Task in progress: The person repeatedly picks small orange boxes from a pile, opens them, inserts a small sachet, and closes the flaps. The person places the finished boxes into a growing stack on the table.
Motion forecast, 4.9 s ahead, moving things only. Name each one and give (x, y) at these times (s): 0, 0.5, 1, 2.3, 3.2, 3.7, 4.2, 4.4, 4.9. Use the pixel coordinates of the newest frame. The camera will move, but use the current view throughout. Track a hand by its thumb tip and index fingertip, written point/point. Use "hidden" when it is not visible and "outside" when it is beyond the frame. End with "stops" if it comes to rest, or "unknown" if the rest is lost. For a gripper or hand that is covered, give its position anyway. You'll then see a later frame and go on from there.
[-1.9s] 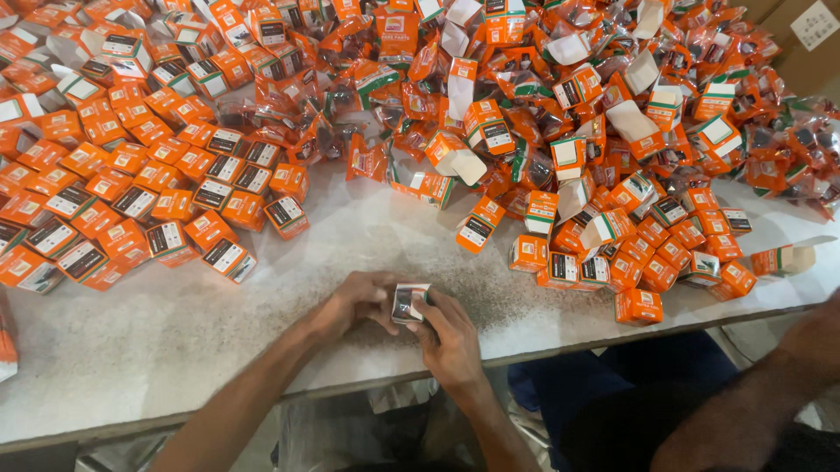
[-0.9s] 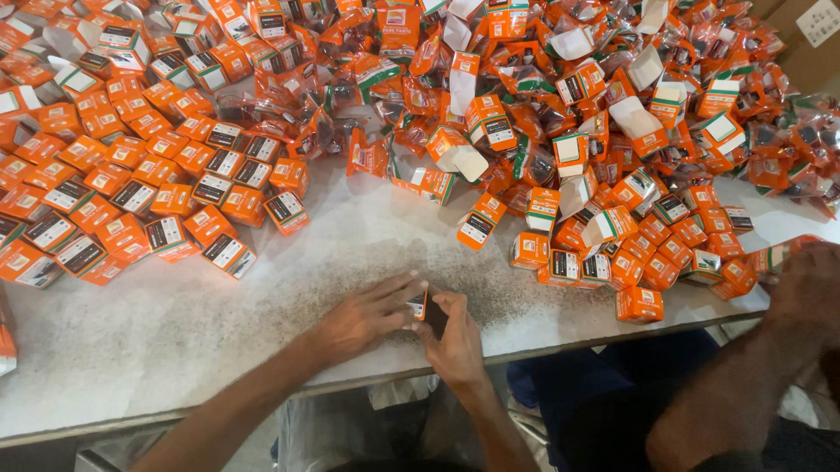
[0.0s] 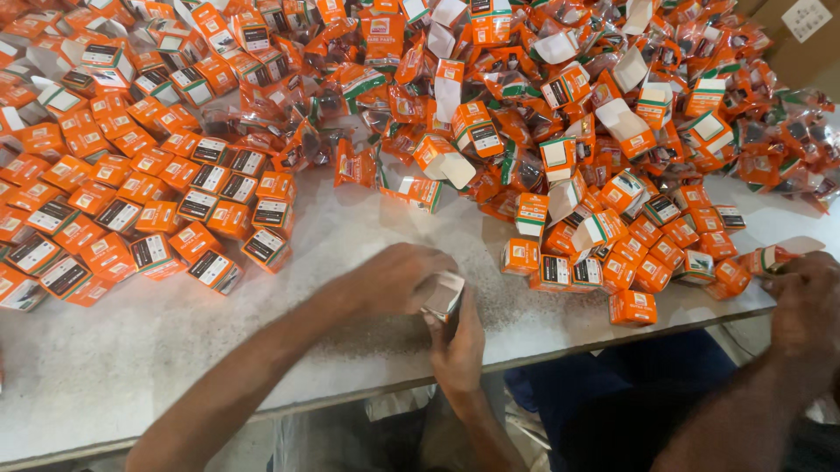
small orange box: (442, 298) (417, 310) (428, 323) (405, 309) (414, 318) (357, 283) (286, 238) stops
small orange box: (415, 191) (415, 191) (415, 191) (415, 191) (415, 191) (415, 191) (414, 199) (410, 315) (417, 308)
orange and clear sachet: (357, 164) (363, 165) (412, 314) (401, 311) hidden hidden hidden hidden hidden
left hand: (432, 296)/(448, 271) (372, 190)/(382, 170) (396, 350)/(386, 351) (399, 309)/(408, 304) (405, 330)/(411, 313) (373, 304)/(377, 284) (412, 209)/(407, 183) (416, 282)/(404, 289) (364, 165)/(359, 157)
right hand: (430, 311)/(472, 275) (406, 329)/(433, 291) (412, 333)/(427, 301) (403, 334)/(415, 298) (403, 332)/(438, 309) (401, 331)/(447, 282) (417, 316)/(458, 274) (420, 323)/(432, 279) (405, 327)/(432, 289)

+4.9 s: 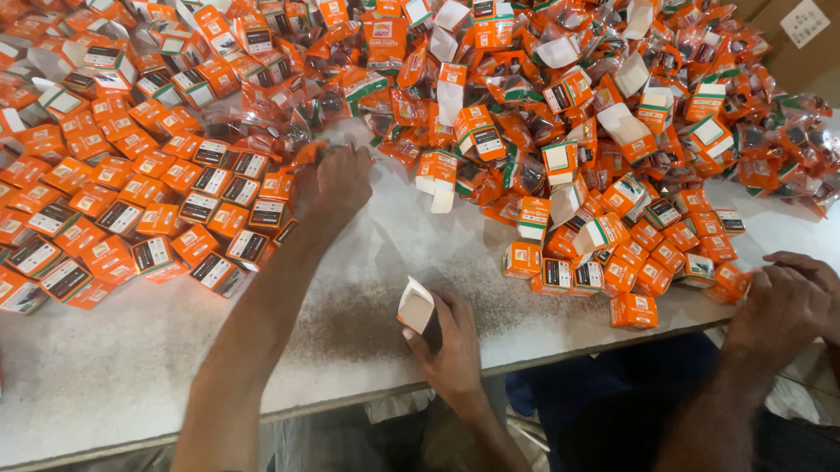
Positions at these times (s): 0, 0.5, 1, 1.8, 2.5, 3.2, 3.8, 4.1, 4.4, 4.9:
small orange box: (419, 312) (433, 322) (425, 313) (412, 305) (410, 318) (420, 318) (258, 272) stops
small orange box: (437, 174) (437, 174) (437, 174) (437, 174) (437, 174) (437, 174) (437, 174) (457, 193) (440, 304) (422, 303)
orange and clear sachet: (328, 153) (406, 320) (419, 316) (404, 306) hidden hidden hidden hidden hidden hidden
orange and clear sachet: hidden (314, 158) (314, 158) (314, 158) (314, 158) (314, 158) (314, 158) (314, 158) (314, 158) (339, 198)
left hand: (365, 168)/(359, 159) (388, 335)/(391, 331) (410, 327)/(415, 308) (406, 308)/(418, 296) (407, 332)/(420, 305) (389, 345)/(408, 321) (382, 228)/(384, 207) (444, 197)/(450, 188) (416, 246)/(411, 241) (368, 207)/(375, 189)
right hand: (406, 331)/(433, 292) (412, 333)/(429, 300) (409, 336)/(430, 298) (411, 330)/(420, 299) (407, 331)/(436, 303) (405, 331)/(438, 301) (400, 332)/(441, 288) (425, 319)/(485, 281) (426, 318)/(457, 284) (416, 326)/(439, 288)

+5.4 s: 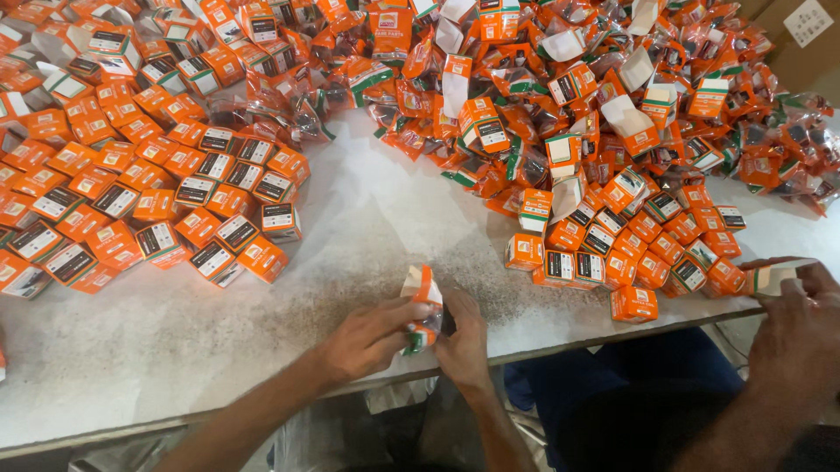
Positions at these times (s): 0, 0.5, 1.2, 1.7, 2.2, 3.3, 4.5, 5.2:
small orange box: (430, 304) (427, 299) (418, 298) (416, 299) (424, 306) (295, 246) stops
small orange box: (484, 127) (484, 127) (484, 127) (484, 127) (484, 127) (484, 127) (438, 300) (433, 300)
orange and clear sachet: hidden hidden hidden hidden hidden hidden (385, 121) (419, 317)
left hand: (407, 338)/(413, 329) (418, 312)/(419, 290) (416, 294)/(411, 286) (414, 295)/(416, 291) (408, 322)/(418, 302) (466, 162)/(480, 124) (412, 157)/(404, 113) (398, 325)/(411, 310)
right hand: (426, 323)/(433, 290) (412, 322)/(431, 291) (412, 324)/(429, 289) (416, 321)/(422, 290) (413, 322)/(444, 305) (409, 328)/(459, 282) (423, 316)/(460, 279) (422, 319)/(443, 284)

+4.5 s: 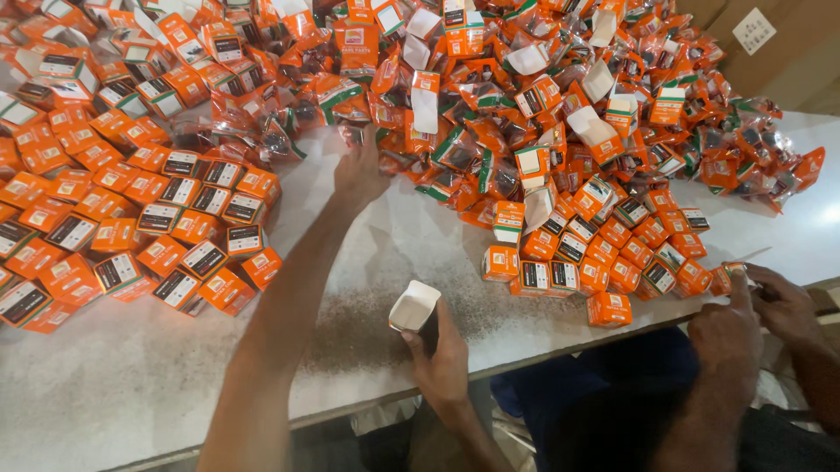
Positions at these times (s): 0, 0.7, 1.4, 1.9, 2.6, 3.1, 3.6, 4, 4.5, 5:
small orange box: (417, 315) (412, 315) (405, 311) (400, 310) (405, 320) (410, 325) (409, 325) (360, 299) (297, 265) (297, 265)
small orange box: (508, 222) (508, 222) (508, 222) (508, 222) (508, 222) (508, 222) (508, 222) (508, 222) (509, 221) (434, 303)
orange and clear sachet: (357, 136) (397, 335) (402, 310) (394, 308) hidden hidden hidden hidden hidden hidden
left hand: (386, 171)/(375, 128) (377, 343)/(389, 328) (401, 312)/(388, 277) (395, 311)/(408, 302) (393, 329)/(406, 307) (395, 334)/(400, 322) (368, 353)/(398, 335) (368, 328)/(381, 300) (510, 229)/(524, 212) (440, 264)/(418, 274)
right hand: (402, 331)/(438, 292) (402, 335)/(421, 298) (394, 338)/(419, 300) (394, 338)/(406, 301) (397, 335)/(413, 315) (401, 338)/(423, 308) (399, 339)/(424, 307) (393, 339)/(434, 292) (428, 325)/(467, 295) (419, 323)/(457, 293)

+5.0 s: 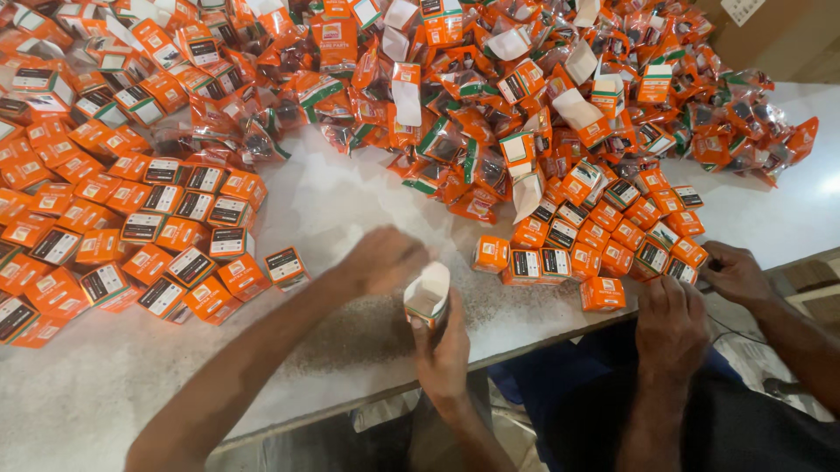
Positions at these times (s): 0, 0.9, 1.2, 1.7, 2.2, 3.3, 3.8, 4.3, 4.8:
small orange box: (427, 296) (402, 311) (413, 323) (399, 309) (399, 309) (391, 313) (394, 316) (391, 325) (398, 322)
orange and clear sachet: hidden (357, 256) (398, 319) (394, 310) (395, 307) (391, 311) (398, 312) hidden hidden
left hand: (431, 257)/(410, 269) (363, 258)/(361, 246) (383, 347)/(390, 326) (390, 314)/(390, 305) (390, 300)/(386, 295) (381, 297)/(390, 307) (390, 309)/(397, 302) (385, 342)/(398, 314) (387, 340)/(390, 327)
right hand: (413, 318)/(450, 285) (393, 334)/(417, 295) (399, 331)/(408, 294) (389, 338)/(413, 293) (387, 339)/(418, 296) (389, 338)/(398, 308) (390, 339)/(400, 318) (393, 340)/(423, 299) (392, 339)/(421, 294)

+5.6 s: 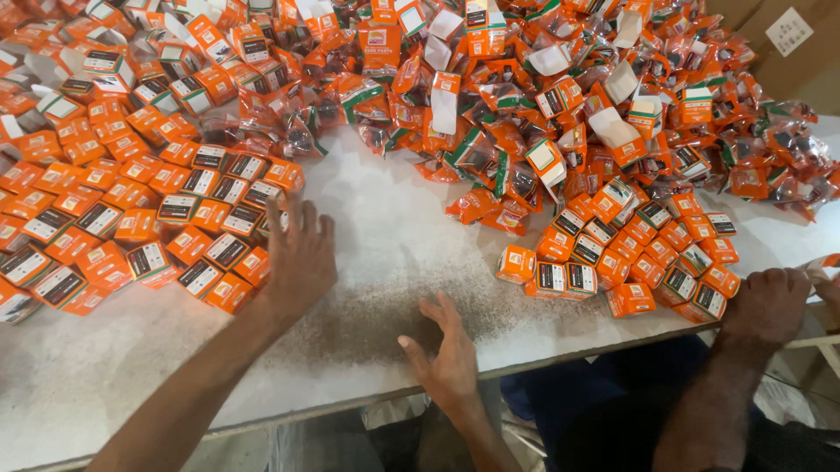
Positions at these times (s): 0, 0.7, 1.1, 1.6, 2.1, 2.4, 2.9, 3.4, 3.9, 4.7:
small orange box: (291, 233) (302, 246) stops
small orange box: (444, 104) (454, 277) (438, 313) (426, 319) (425, 315) (419, 320) (414, 311) (413, 314) (428, 326) (425, 328)
orange and clear sachet: (471, 205) (471, 205) (477, 207) (388, 243) (416, 324) (413, 319) hidden hidden hidden hidden
left hand: (323, 245)/(316, 220) (443, 255)/(453, 255) (489, 208)/(467, 189) (389, 249)/(388, 228) (399, 343)/(408, 326) (411, 326)/(411, 310) (412, 308)/(408, 299) (414, 310)/(417, 300) (407, 333)/(414, 317) (390, 352)/(411, 336)
right hand: (402, 339)/(444, 293) (435, 328)/(494, 295) (425, 334)/(452, 292) (411, 339)/(435, 300) (410, 346)/(428, 307) (406, 347)/(428, 307) (407, 341)/(421, 311) (410, 338)/(424, 316) (410, 337)/(441, 318) (408, 342)/(442, 291)

